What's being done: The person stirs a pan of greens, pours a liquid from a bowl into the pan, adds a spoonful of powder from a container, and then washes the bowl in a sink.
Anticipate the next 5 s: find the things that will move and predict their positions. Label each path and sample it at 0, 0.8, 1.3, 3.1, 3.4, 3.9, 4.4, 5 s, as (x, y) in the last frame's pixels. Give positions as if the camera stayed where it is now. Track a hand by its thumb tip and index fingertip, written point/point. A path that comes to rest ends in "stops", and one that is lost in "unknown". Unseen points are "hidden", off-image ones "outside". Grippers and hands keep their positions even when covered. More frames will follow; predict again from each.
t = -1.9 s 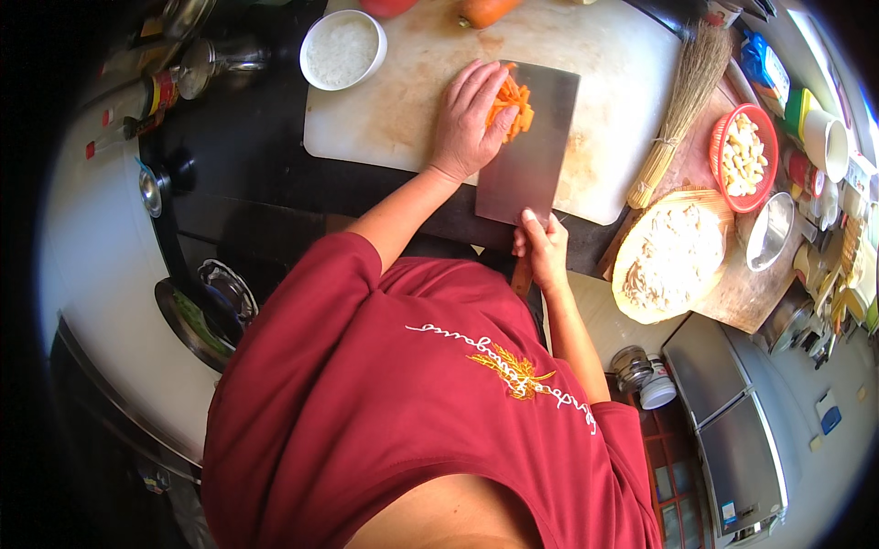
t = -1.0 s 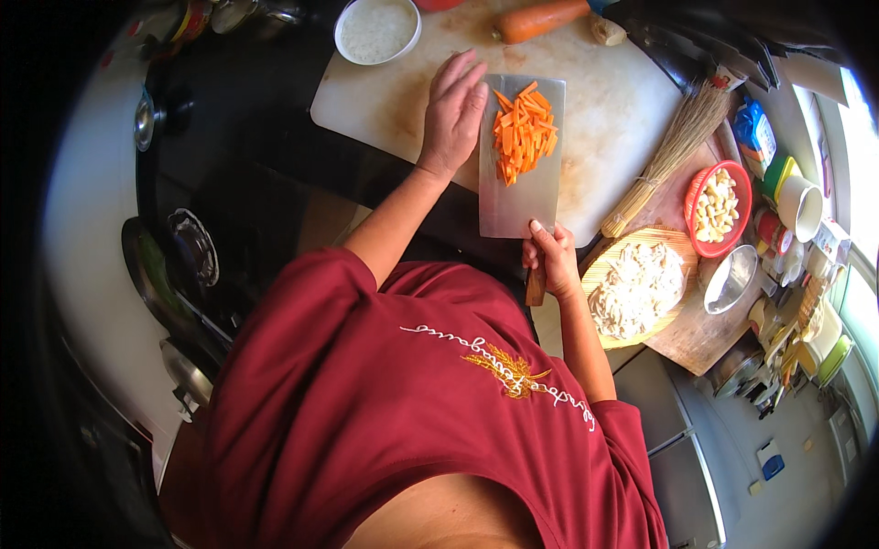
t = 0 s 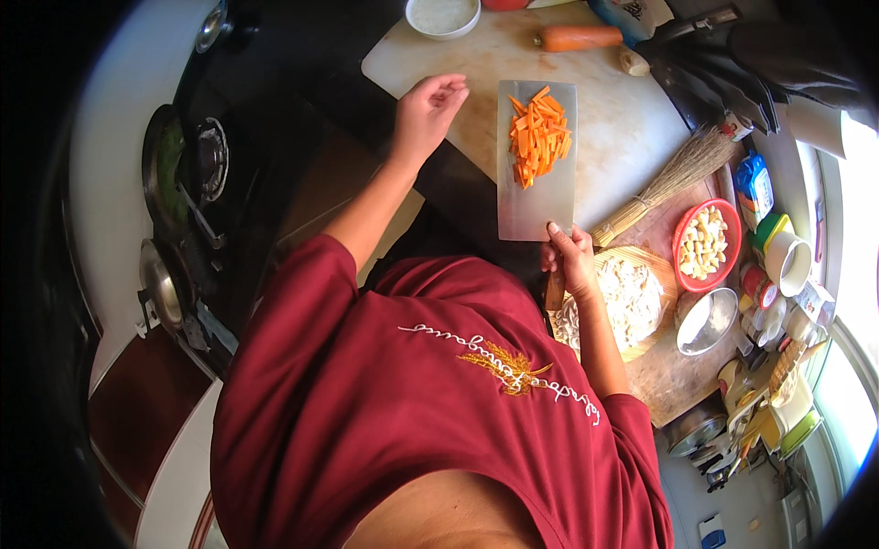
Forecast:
cleaver with wooden handle: (537, 176) (517, 186) (514, 187) (518, 152) (513, 139) (540, 136) (556, 127) (496, 134)
pile of carrot strips: (538, 136) (510, 150) (508, 151) (492, 118) (483, 108) (512, 102) (529, 97) (454, 114)
left hand: (470, 97)/(469, 84) (474, 100)/(478, 100) (474, 105)/(476, 101) (367, 322)/(359, 320) (362, 300)/(364, 289) (330, 300)/(332, 294) (324, 288)/(323, 273) (333, 286)/(332, 278)
right hand: (552, 224)/(548, 236) (540, 236)/(539, 246) (537, 237)/(538, 248) (537, 191)/(543, 197) (540, 186)/(548, 194) (569, 193)/(577, 175) (586, 173)/(597, 165) (233, 222)/(228, 179)

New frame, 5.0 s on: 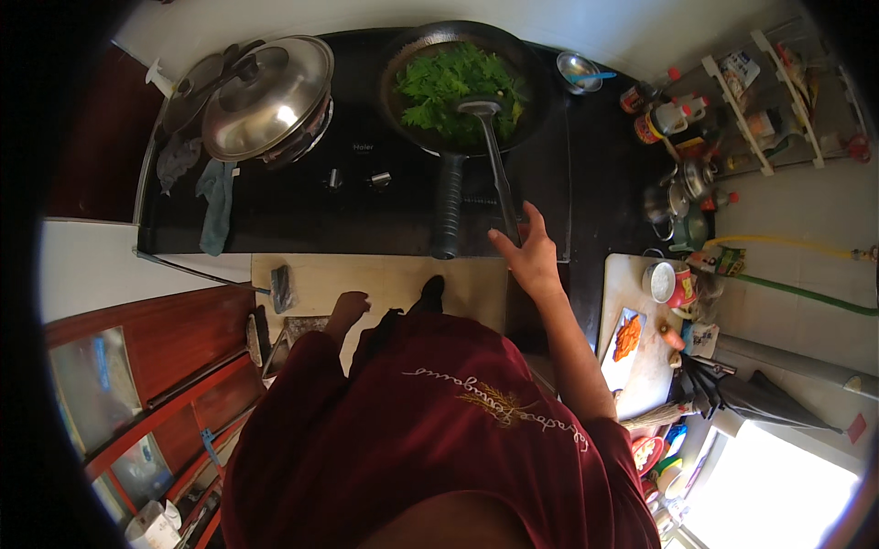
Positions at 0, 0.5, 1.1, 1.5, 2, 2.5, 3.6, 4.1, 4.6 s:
long metal ladle: (494, 158) (523, 94) (532, 144) (530, 102) (532, 104) (500, 139) (502, 116) (500, 136) (494, 158)
left hand: (364, 308)/(368, 301) (351, 344)/(353, 343) (364, 353)/(364, 353) (331, 297)/(335, 301) (324, 293)/(329, 286) (319, 287)/(321, 294) (319, 277)/(321, 284) (321, 272)/(310, 290) (369, 267)/(359, 275)
right hand: (504, 237)/(533, 207) (552, 137)/(562, 118) (567, 156)/(560, 166) (569, 149)/(564, 147) (550, 156)/(558, 147) (542, 177)/(532, 177) (537, 188)/(542, 162) (508, 212)/(527, 194) (581, 255)/(574, 252)

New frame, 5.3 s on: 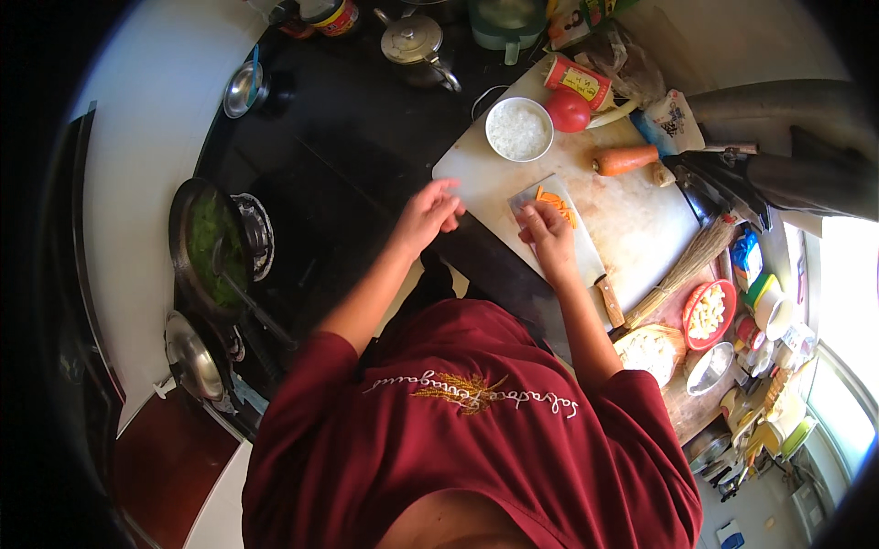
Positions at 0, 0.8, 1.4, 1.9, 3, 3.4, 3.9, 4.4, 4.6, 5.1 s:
white ceramic bowl: (519, 130) (507, 133) (299, 209) (217, 276) (208, 297) (189, 296) (184, 268) (152, 288) (156, 289) (168, 300)
left hand: (456, 199)/(459, 183) (476, 147)/(475, 117) (267, 245)/(280, 194) (210, 304)/(212, 268) (204, 320)/(209, 284) (192, 315)/(189, 290) (183, 274)/(172, 260) (167, 290)/(142, 272) (158, 296)/(143, 283) (170, 312)/(153, 288)
right hand: (529, 209)/(524, 209) (543, 145)/(539, 133) (330, 219)/(334, 181) (253, 286)/(239, 269) (195, 305)/(198, 306) (196, 272)/(195, 260) (249, 274)/(250, 260) (266, 278)/(266, 265) (269, 283)/(267, 269) (214, 289)/(183, 284)

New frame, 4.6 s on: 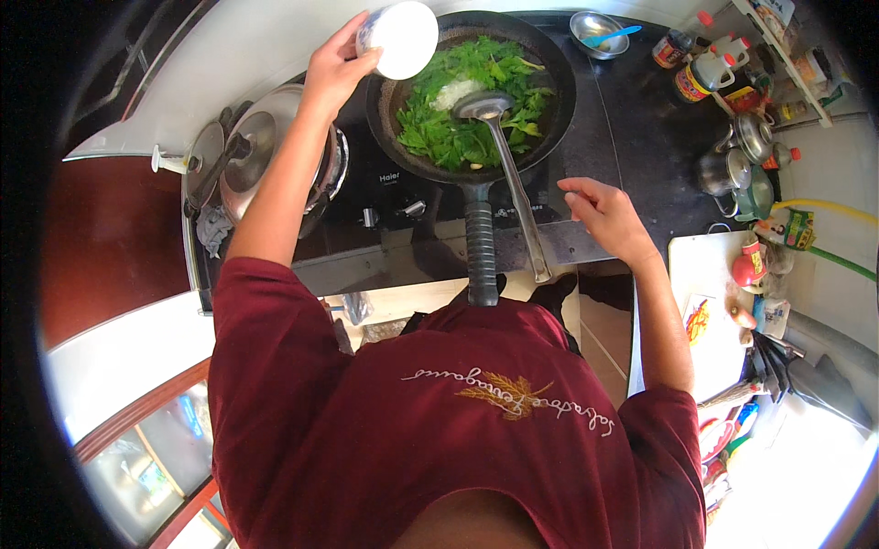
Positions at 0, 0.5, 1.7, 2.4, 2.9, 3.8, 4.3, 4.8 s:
white ceramic bowl: (400, 40) (433, 67) (430, 46) (632, 145) (715, 264) (726, 271) stops
left hand: (379, 49)/(366, 16) (396, 79)/(394, 35) (399, 66)/(390, 24) (586, 109)/(586, 108) (699, 245)/(695, 240) (642, 227)/(636, 225) (674, 257)/(657, 262) (660, 224)/(639, 243)
right hand: (571, 199)/(566, 185) (522, 138)/(501, 88) (463, 107)/(449, 90) (624, 231)/(610, 250) (678, 306)/(664, 314) (632, 284)/(638, 248) (653, 300)/(643, 271) (684, 272)/(670, 261)

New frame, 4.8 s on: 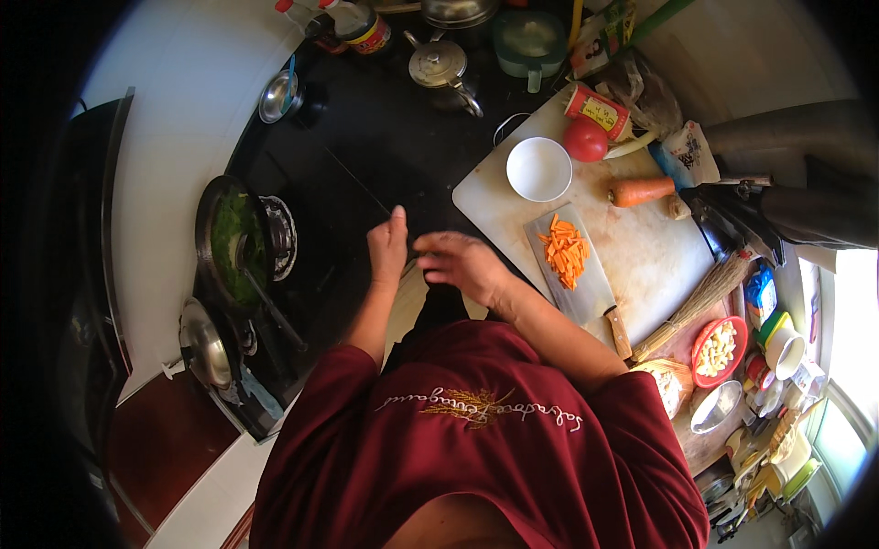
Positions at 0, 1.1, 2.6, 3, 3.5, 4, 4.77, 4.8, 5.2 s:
small steel oil pot: (439, 71) (399, 65) stops
green lidded seasoning container: (529, 44) (529, 44) (500, 57) (399, 177) (302, 264) (230, 328) (234, 334) (233, 336) (216, 343)
small plastic seasoning spoon: hidden hidden hidden (424, 157) (356, 226) (273, 254) (271, 292) (272, 293) (255, 289)
left hand: (396, 209)/(400, 238) (416, 228)/(423, 259) (469, 88)/(485, 106) (373, 249)/(385, 232) (303, 321)/(310, 292) (243, 351)/(247, 344) (225, 358)/(226, 357) (227, 357)/(228, 359) (221, 370)/(223, 370)
right hand: (437, 238)/(421, 239) (417, 89)/(420, 103) (568, 196)/(554, 199) (525, 201)/(513, 202) (340, 247)/(349, 239) (255, 281)/(246, 276) (254, 301)/(265, 291) (254, 300)/(266, 291) (232, 290)/(249, 292)

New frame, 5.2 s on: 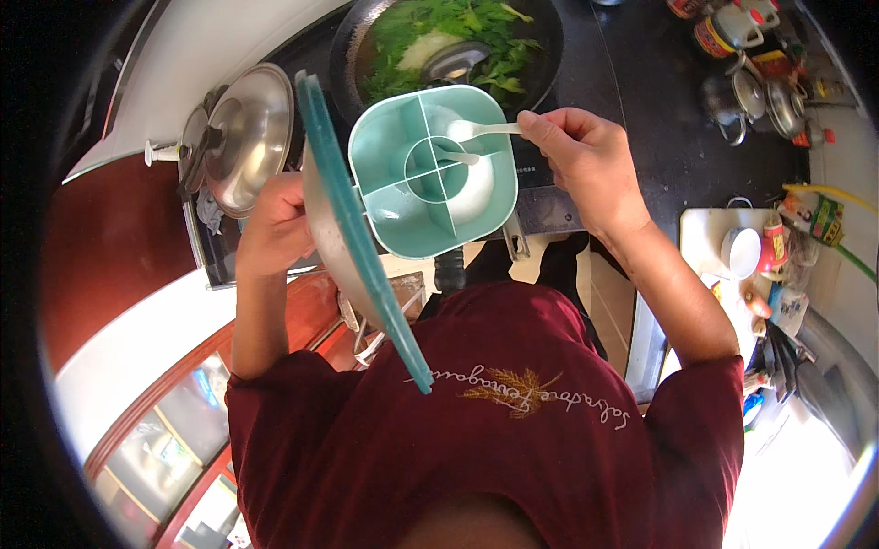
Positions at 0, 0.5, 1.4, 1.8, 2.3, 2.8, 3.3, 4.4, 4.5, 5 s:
green lidded seasoning container: (434, 170) (344, 175) (366, 155) (428, 159) (395, 136) (312, 148) (319, 153) (749, 189) (764, 188) (767, 165)
small plastic seasoning spoon: (481, 129) (488, 16) (475, 16) (447, 66) (422, 118) (406, 53) outside hidden hidden hidden
left hand: (337, 210)/(336, 211) (270, 241)/(276, 212) (283, 217)/(283, 185) (314, 196)/(329, 174) (294, 159)/(307, 157) (241, 186)/(257, 186) (256, 199)/(265, 197) (723, 175)/(707, 192) (744, 177)/(730, 195) (758, 167)/(742, 163)
right hand: (528, 117)/(528, 139) (511, 3)/(515, 20) outside/(515, 4) (471, 116)/(485, 104) (448, 105)/(465, 116) (426, 36)/(440, 63) outside (775, 285)/(757, 303) (763, 306)/(745, 321) (735, 329)/(717, 342)

